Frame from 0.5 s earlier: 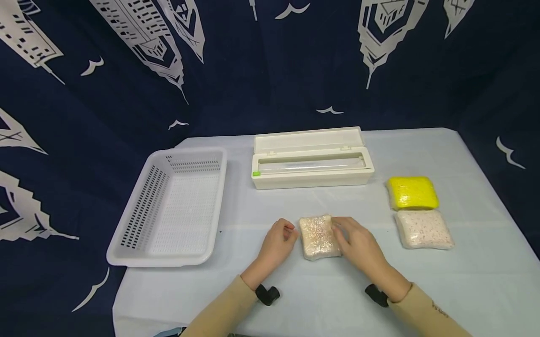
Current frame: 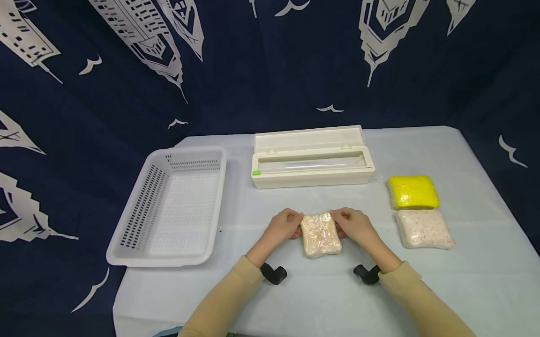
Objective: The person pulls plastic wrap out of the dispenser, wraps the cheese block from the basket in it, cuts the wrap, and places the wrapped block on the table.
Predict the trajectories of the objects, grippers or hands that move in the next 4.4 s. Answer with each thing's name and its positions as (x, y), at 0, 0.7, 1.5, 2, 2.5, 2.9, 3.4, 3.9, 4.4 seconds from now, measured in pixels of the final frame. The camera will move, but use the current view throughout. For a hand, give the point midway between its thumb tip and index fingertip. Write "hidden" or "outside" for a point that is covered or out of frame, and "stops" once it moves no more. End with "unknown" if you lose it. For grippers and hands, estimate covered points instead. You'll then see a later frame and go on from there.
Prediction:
white speckled cheese block in plastic wrap: (321, 235) (311, 236) (311, 241) (309, 233) (312, 234) (310, 234) (358, 241) (448, 274) hidden
left hand: (307, 215) (303, 245) (311, 270) (303, 243) (297, 237) (287, 224) (288, 223) (287, 220) unknown
right hand: (337, 214) (332, 250) (327, 218) (334, 228) (335, 230) (323, 234) (370, 241) (462, 277) unknown

